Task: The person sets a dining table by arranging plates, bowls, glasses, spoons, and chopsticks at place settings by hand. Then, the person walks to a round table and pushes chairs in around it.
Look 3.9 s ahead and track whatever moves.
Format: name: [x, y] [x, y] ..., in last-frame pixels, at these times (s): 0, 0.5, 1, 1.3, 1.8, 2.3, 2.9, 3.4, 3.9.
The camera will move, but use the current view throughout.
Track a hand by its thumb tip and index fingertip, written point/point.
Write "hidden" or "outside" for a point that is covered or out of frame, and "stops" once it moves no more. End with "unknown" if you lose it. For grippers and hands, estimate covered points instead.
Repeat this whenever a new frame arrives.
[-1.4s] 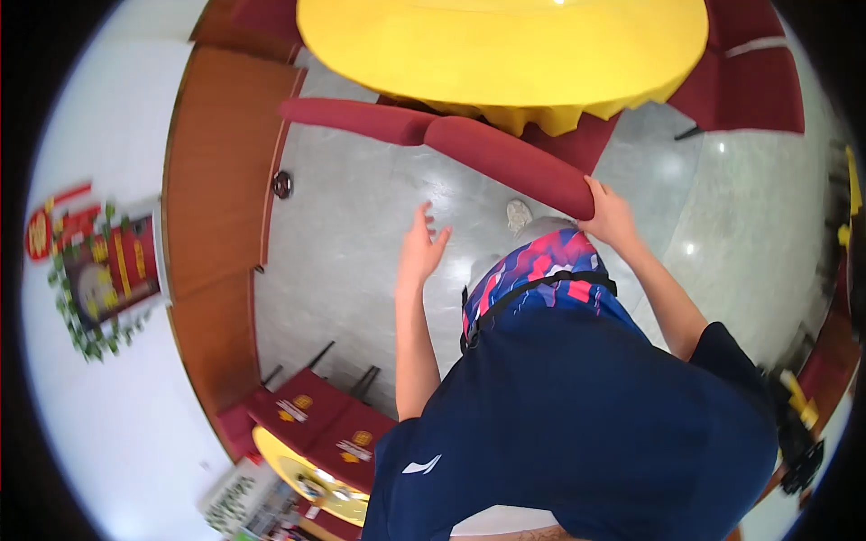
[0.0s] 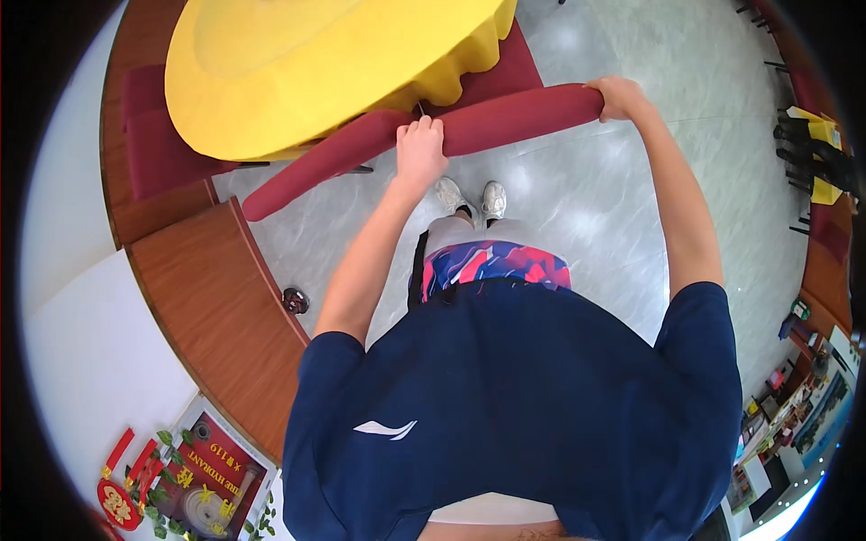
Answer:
burgundy covered dining chair: [507, 111] [523, 153] [506, 155] stops
burgundy covered dining chair: [325, 160] [325, 160] [300, 175] [309, 170] [315, 185] [331, 227] [302, 212] stops
left hand: [439, 150]/[438, 134] [468, 225]/[468, 182] [252, 225]/[244, 198] [261, 215]/[246, 196] [261, 232]/[258, 219] [290, 292]/[279, 266] [220, 301]/[229, 298] [170, 282]/[176, 282] [136, 226]/[131, 214]
right hand: [607, 117]/[587, 90] [633, 168]/[622, 131] [393, 170]/[368, 124] [378, 144]/[359, 115] [373, 172]/[359, 153] [406, 238]/[388, 205] [238, 301]/[238, 277] [183, 241]/[187, 224] [140, 204]/[146, 183]

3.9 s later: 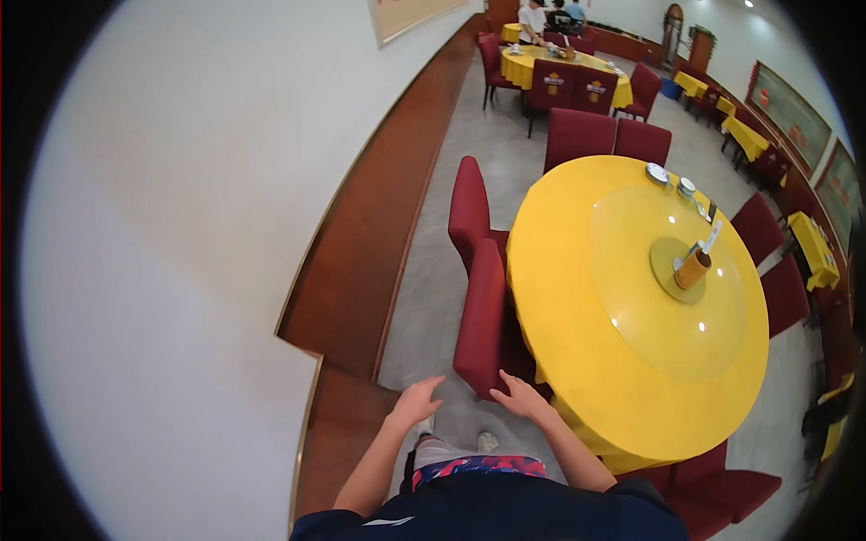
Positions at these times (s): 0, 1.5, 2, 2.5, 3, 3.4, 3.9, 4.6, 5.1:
burgundy covered dining chair: [483, 318] [485, 336] [478, 334] [436, 333] [436, 343] stops
burgundy covered dining chair: [471, 210] [471, 210] [471, 210] [471, 210] [471, 210] [471, 200] [464, 189] [447, 161] [460, 126]
left hand: [441, 401]/[443, 375] [473, 250]/[495, 248] [456, 246]/[475, 246] [407, 248]/[427, 244] [444, 194]/[452, 200] [459, 158]/[478, 158] [457, 157]/[464, 156] [441, 145]/[457, 151] [467, 110]/[475, 111]
right hand: [492, 393]/[505, 369] [450, 350]/[484, 348] [438, 348]/[458, 347] [385, 351]/[407, 346] [420, 260]/[446, 270] [447, 221]/[470, 216] [443, 220]/[458, 219] [417, 200]/[434, 205] [470, 121]/[478, 128]

